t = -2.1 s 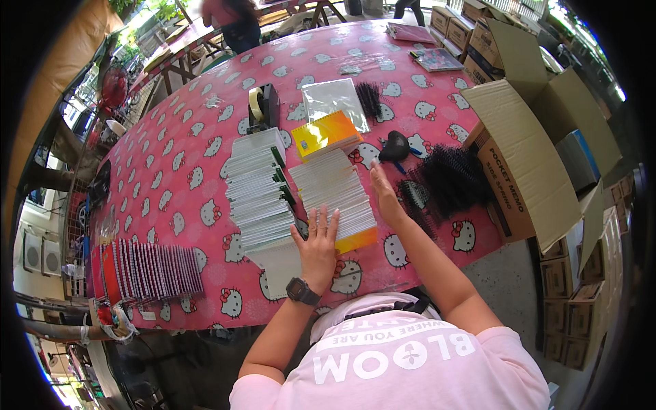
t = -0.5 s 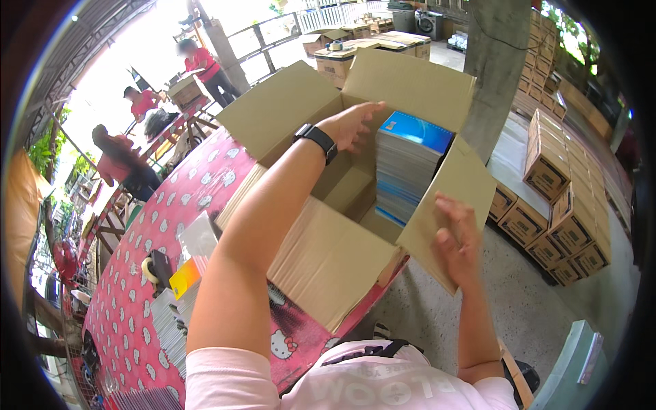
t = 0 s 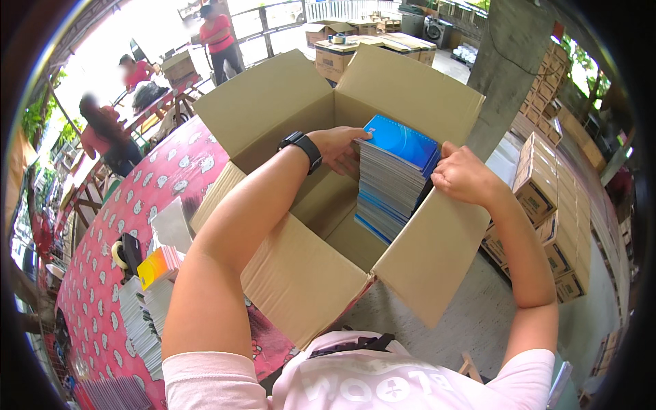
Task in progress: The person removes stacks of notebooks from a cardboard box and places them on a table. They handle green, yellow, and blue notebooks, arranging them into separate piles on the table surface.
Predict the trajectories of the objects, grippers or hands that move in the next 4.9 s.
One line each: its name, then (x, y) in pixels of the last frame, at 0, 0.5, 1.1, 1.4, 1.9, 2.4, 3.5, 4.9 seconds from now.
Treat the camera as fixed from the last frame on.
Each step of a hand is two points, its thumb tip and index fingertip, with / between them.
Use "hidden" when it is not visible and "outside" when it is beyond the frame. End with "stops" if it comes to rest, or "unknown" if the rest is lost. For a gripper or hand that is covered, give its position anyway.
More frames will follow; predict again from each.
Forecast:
tall stack of blue notebooks: (398, 164) (396, 154) (383, 151) (383, 151) (379, 151) stops
left hand: (372, 134)/(366, 148) (375, 125)/(376, 151) (368, 120)/(372, 147) (364, 119)/(371, 147) (360, 120)/(368, 146) (359, 117)/(367, 143) (344, 105)/(365, 143) (362, 145)/(369, 167)
right hand: (437, 178)/(447, 185) (431, 195)/(439, 194) (435, 189)/(415, 181) (432, 185)/(421, 183) (419, 185)/(413, 180) (420, 187)/(413, 184) (428, 205)/(415, 198) (398, 146)/(420, 154)

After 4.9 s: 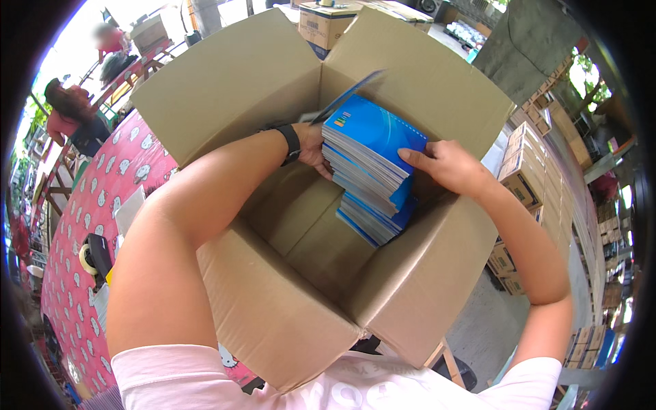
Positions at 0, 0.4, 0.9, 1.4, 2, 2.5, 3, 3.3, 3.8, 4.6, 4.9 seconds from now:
tall stack of blue notebooks: (371, 149) (371, 161) (367, 168) (371, 161) (395, 160) (399, 139) (154, 272) outside (207, 394) (215, 386) (215, 386)
white punched notebook pages: (346, 97) (346, 97) (319, 114) (383, 124) (411, 128) (426, 95) (185, 348) (138, 405) (194, 397) (196, 286) (198, 275)
left hand: (350, 131)/(355, 156) (350, 129)/(356, 155) (356, 131)/(358, 157) (355, 133)/(356, 156) (382, 129)/(384, 160) (381, 95)/(380, 119) (69, 215)/(107, 168) (135, 358)/(140, 340) (189, 378)/(195, 364) (182, 389)/(189, 373) (183, 388)/(188, 375)
right hand: (401, 150)/(422, 155) (398, 134)/(410, 97) (354, 145)/(356, 128) (412, 162)/(413, 155) (417, 197)/(431, 143) (420, 166)/(444, 102) (158, 339)/(45, 308) outside/(137, 402) (207, 396)/(196, 384) (202, 284)/(201, 262) (207, 263)/(207, 239)

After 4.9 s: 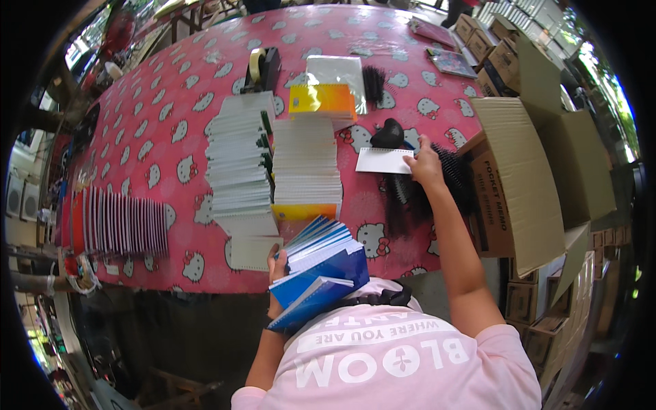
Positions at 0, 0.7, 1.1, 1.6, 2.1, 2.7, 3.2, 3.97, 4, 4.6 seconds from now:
tall stack of blue notebooks: (319, 272) (322, 267) (328, 267) (333, 266) (331, 268) (334, 269) (336, 271) (353, 259) (354, 259) (345, 263)
left hand: (279, 252)/(281, 244) (278, 255)/(284, 248) (296, 265)/(287, 250) (325, 256)/(302, 230) (330, 262)/(308, 224) (331, 260)/(306, 228) (335, 272)/(322, 217) (328, 269)/(305, 218) (328, 270)/(304, 218) (319, 255)/(316, 248)
right hand: (408, 157)/(420, 141) (358, 278)/(359, 258) (359, 289)/(356, 239) (369, 278)/(356, 233) (371, 299)/(356, 282) (375, 303)/(352, 279) (372, 303)/(340, 276) (395, 273)/(372, 270) (391, 274)/(369, 269) (380, 283)/(358, 264)

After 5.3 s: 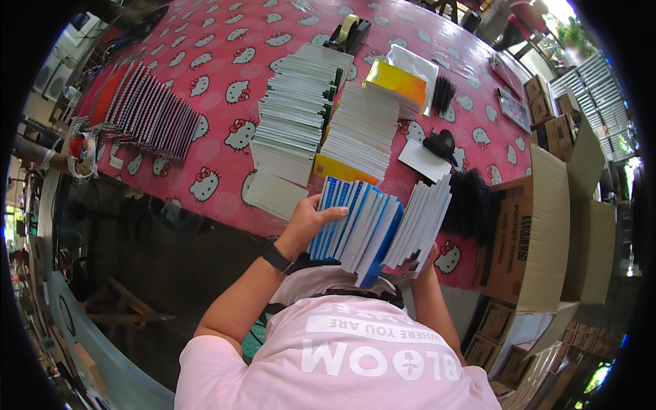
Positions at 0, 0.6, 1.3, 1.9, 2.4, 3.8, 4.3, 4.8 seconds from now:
tall stack of blue notebooks: (377, 225) (394, 237) (360, 216) (258, 19) (266, 40) (265, 46) (262, 46) (259, 48)
left hand: (345, 211)/(345, 204) (370, 237)/(361, 225) (252, 230)/(269, 203) (197, 207)/(210, 190) (200, 197)/(215, 188) (224, 30)/(215, 37) (245, 39)/(259, 44) (214, 23)/(236, 32)
right hand: (434, 242)/(405, 212) (450, 241)/(418, 221) (420, 199)/(394, 180) (251, 14)/(252, 13) (258, 29)/(263, 28) (267, 13)/(267, 36) (253, 25)/(259, 42) (277, 13)/(285, 36)

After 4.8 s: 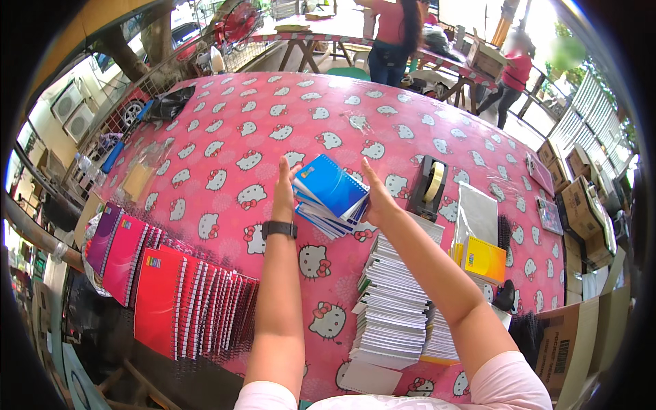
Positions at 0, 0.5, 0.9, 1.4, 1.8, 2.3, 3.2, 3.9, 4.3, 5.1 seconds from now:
tall stack of blue notebooks: (330, 195) (351, 202) stops
thin blue notebook: hidden hidden hidden (578, 355) (538, 335) (520, 335) (609, 334) (494, 324) (471, 313) (423, 391)
left hand: (279, 158)/(300, 167) (291, 138)/(278, 131) (621, 280)/(621, 257) (592, 340)/(593, 330) (545, 331)/(552, 332) (529, 337)/(533, 340) unknown
right hand: (361, 160)/(358, 180) (439, 262)/(433, 210) unknown

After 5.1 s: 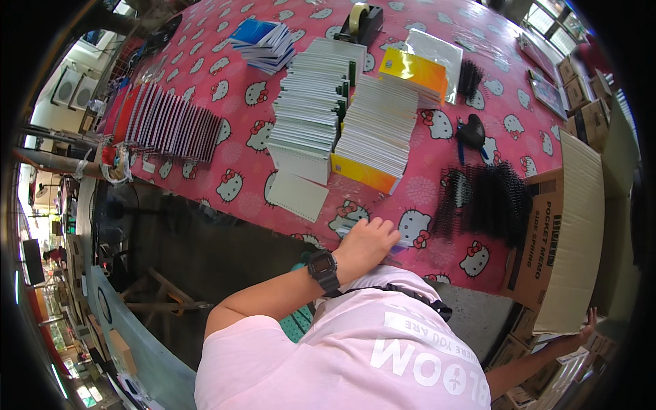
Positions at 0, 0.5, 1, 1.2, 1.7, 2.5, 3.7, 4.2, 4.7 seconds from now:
thin blue notebook: (371, 234) (291, 148) (253, 27) (268, 34) (269, 24) stops
short stack of blue notebooks: (580, 280) (580, 280) (580, 280) (580, 280) (580, 280) (558, 270) (562, 274) (568, 272) hidden
large open cardboard box: (572, 231) (569, 237) (580, 232) (579, 246) (590, 246) (596, 262) (594, 256) (595, 262) (605, 286)
left hand: (387, 246)/(393, 239) (272, 149)/(277, 129) (256, 12)/(264, 11) (267, 32)/(282, 17) (587, 82)/(599, 82) (578, 260)/(561, 260) (579, 279)/(568, 264) (586, 276)/(575, 270) unknown
right hand: (589, 326)/(592, 309) (589, 333)/(595, 309) (588, 329)/(592, 314) (582, 334)/(590, 324) (581, 333)/(583, 314) (565, 330)/(573, 323) (564, 332)/(571, 323) (563, 332)/(570, 324) (575, 332)/(588, 325)

